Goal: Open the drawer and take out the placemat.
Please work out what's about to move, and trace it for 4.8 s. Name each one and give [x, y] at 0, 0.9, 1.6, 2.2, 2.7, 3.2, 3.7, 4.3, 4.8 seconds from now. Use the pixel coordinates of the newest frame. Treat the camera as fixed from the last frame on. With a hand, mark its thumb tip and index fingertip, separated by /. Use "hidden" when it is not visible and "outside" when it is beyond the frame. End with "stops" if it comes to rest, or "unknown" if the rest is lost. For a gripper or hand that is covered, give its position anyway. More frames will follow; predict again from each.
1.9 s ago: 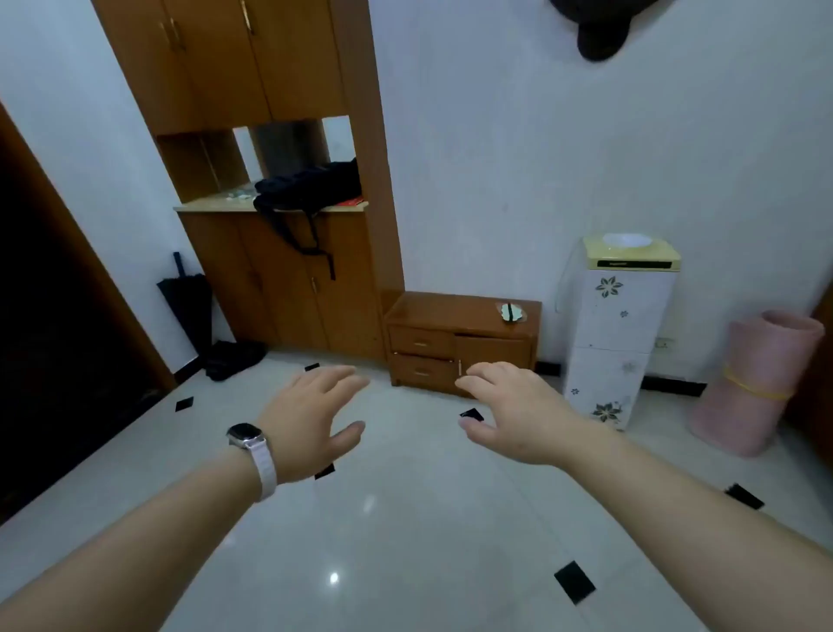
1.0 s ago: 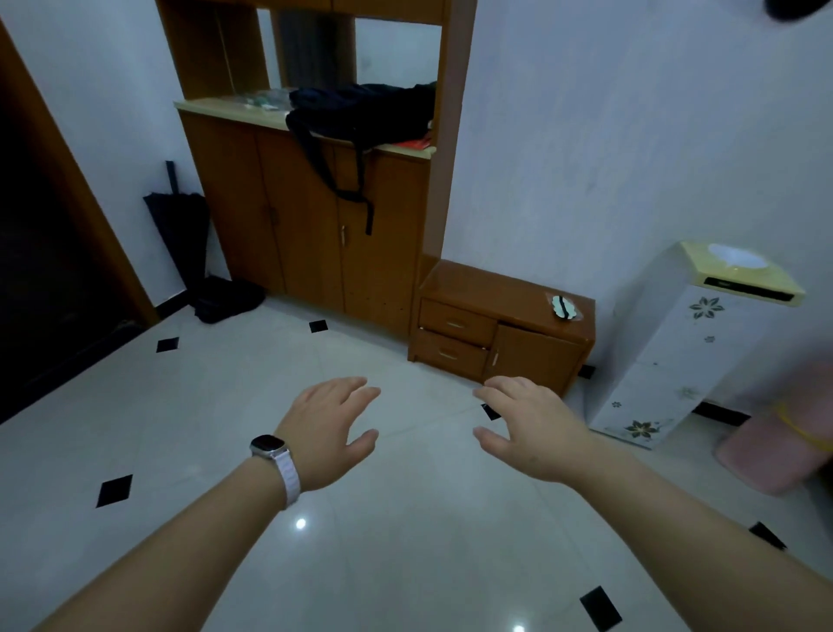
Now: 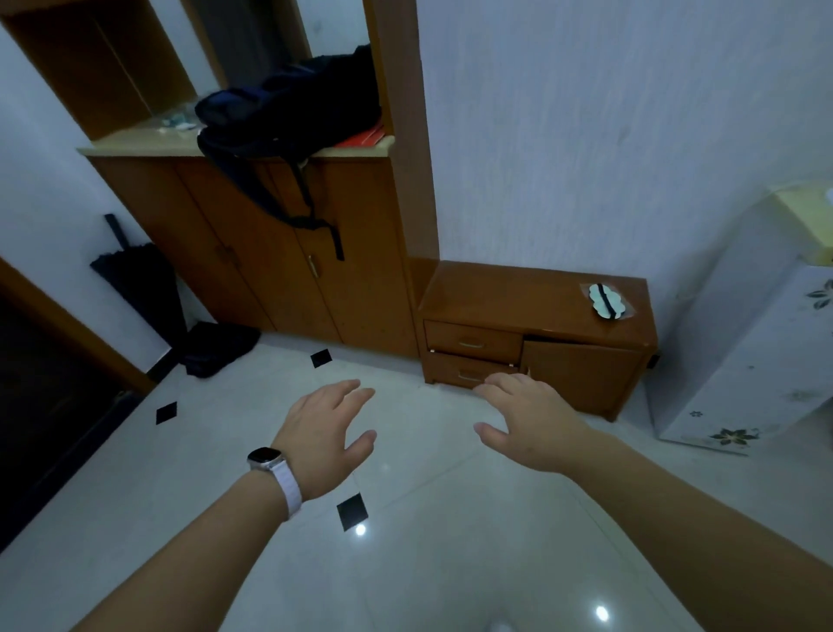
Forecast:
wooden drawer with brass handle: [472, 343] [472, 343] [472, 343] [472, 343] [473, 339] [472, 346] [461, 357] [452, 352] [444, 349]
left hand: [372, 431]/[366, 394] [379, 292]/[384, 284] [420, 288]/[425, 283] [449, 325]/[453, 307] [451, 332]/[453, 311] [455, 335]/[453, 311] [454, 337]/[453, 312] [452, 336]/[453, 312] [451, 352]/[447, 340]
right hand: [474, 421]/[472, 383] [437, 297]/[447, 284] [452, 294]/[460, 295] [461, 345]/[466, 336] [461, 351]/[466, 341] [455, 365]/[459, 360] [452, 386]/[456, 381] [450, 372]/[453, 366] [477, 359]/[489, 354]

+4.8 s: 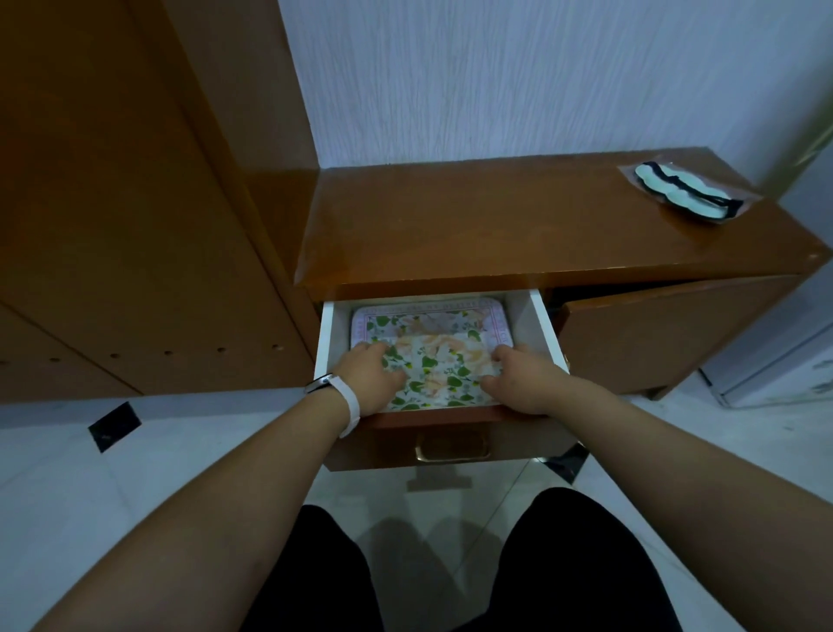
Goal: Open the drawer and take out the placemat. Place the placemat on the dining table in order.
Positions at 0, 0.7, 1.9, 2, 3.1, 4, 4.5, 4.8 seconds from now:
pink-bordered lily placemat: [432, 356] [429, 363] [450, 358] [458, 358] [452, 359] [443, 392] [545, 244] hidden
stack of placemats with white 'Beautiful' floral mat: hidden hidden hidden [473, 414] [451, 426] [437, 510] hidden hidden
left hand: [404, 369]/[385, 341] [398, 368]/[384, 345] [403, 369]/[383, 352] [404, 370]/[386, 361] [400, 352]/[376, 327] [369, 415]/[349, 369] [373, 292]/[332, 178] unknown
right hand: [478, 375]/[494, 353] [459, 396]/[487, 386] [505, 362]/[507, 344] [516, 362]/[516, 341] [524, 364]/[523, 344] [539, 417]/[546, 398] [773, 338]/[793, 287] unknown

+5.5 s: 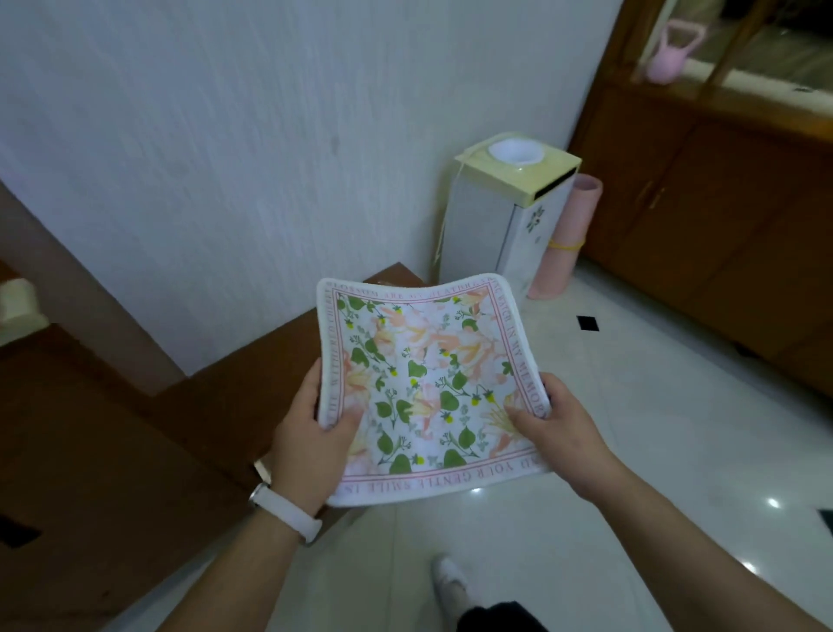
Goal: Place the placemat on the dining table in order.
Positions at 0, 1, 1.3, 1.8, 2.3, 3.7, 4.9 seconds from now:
pink-bordered lily placemat: [424, 386] outside hidden hidden hidden hidden hidden
left hand: [359, 406]/[337, 356] outside unknown
right hand: [509, 408]/[512, 386] outside unknown

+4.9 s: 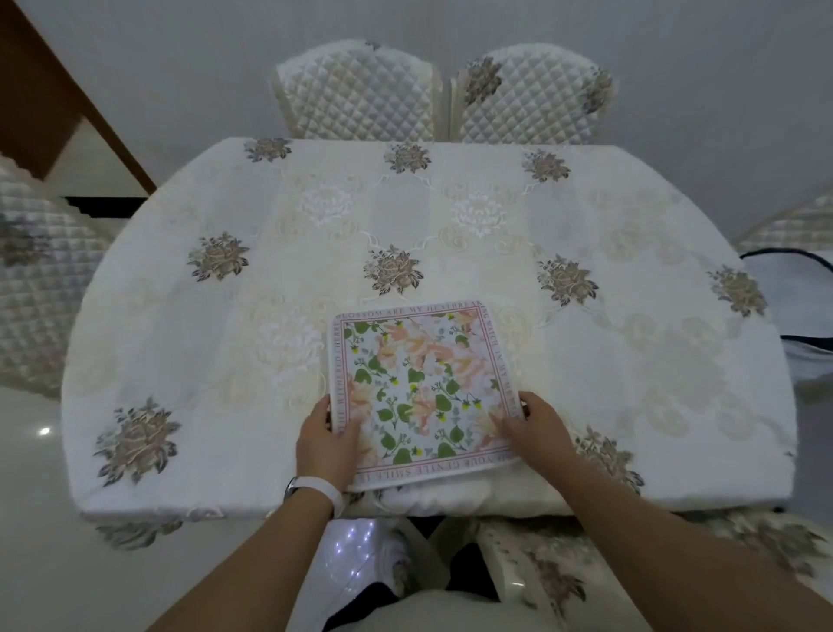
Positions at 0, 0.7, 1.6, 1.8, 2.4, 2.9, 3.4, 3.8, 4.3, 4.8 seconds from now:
pink-bordered lily placemat: [416, 388] [424, 389] [494, 417] [514, 426] [727, 502] outside outside outside outside outside
left hand: [360, 415]/[352, 395] [358, 409]/[348, 397] [435, 418]/[437, 400] [453, 426]/[455, 409] [628, 483]/[629, 453] outside outside outside outside outside
right hand: [494, 412]/[502, 405] [502, 402]/[507, 397] [571, 443]/[580, 439] [597, 459]/[609, 454] outside outside outside outside outside outside

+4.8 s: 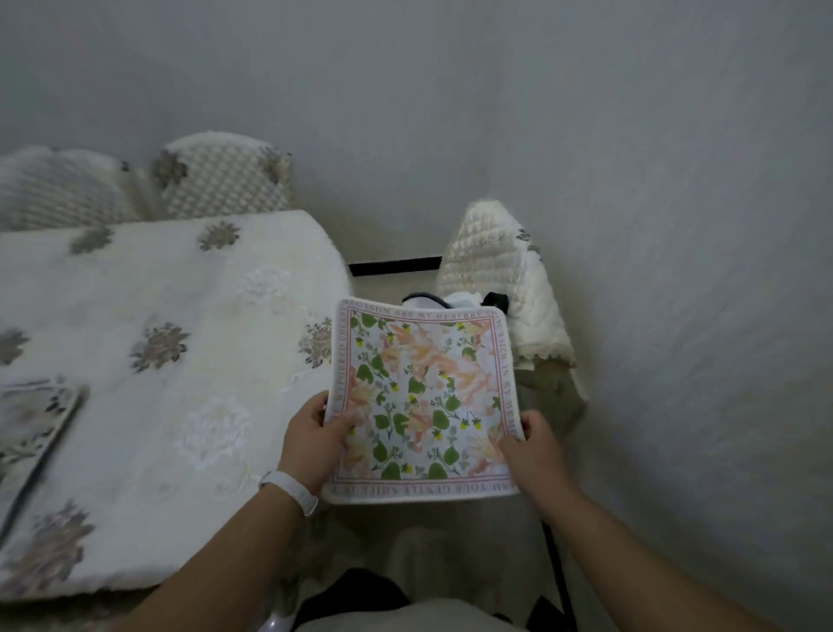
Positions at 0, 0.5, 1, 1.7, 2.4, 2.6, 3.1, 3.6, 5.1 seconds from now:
pink-bordered lily placemat: [419, 399] [357, 378] [325, 336] [267, 336] [267, 348] [275, 347] [278, 356] [280, 358] [264, 344]
left hand: [356, 410]/[355, 396] [287, 395]/[285, 384] [253, 345]/[252, 332] [196, 337]/[195, 331] [194, 346]/[176, 334] [221, 350]/[212, 336] [254, 313]/[252, 299] [250, 299]/[242, 283] [255, 374]/[238, 354]
right hand: [496, 430]/[504, 429] [423, 392]/[427, 386] [371, 341]/[378, 336] [311, 344]/[315, 336] [321, 347]/[324, 343] [324, 324]/[327, 320] [261, 322]/[260, 305] [268, 305]/[270, 286] [283, 379]/[285, 349]

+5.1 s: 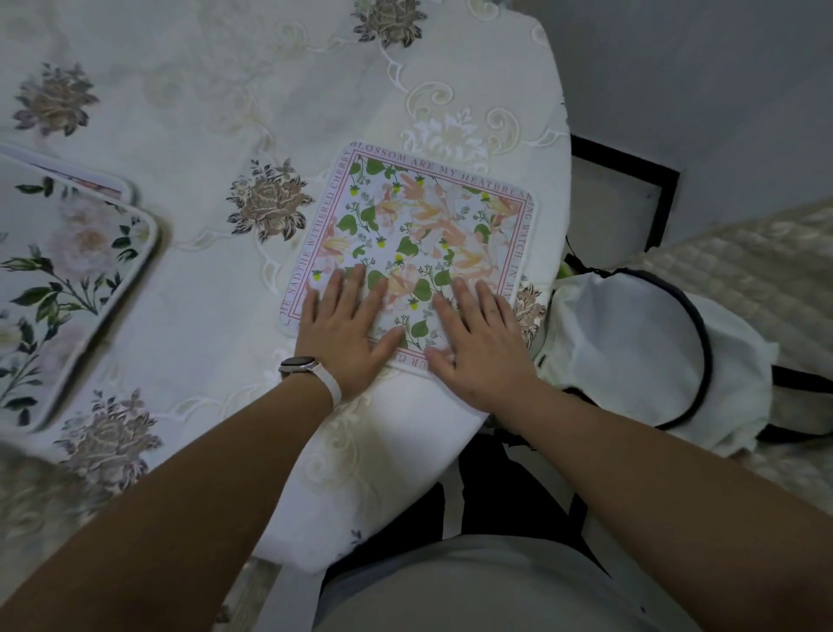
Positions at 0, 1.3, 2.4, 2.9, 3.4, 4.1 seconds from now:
left hand: [397, 326]/[379, 275] [315, 481]/[269, 410] outside outside outside outside
right hand: [430, 348]/[444, 294] [467, 389]/[448, 322] outside outside outside outside

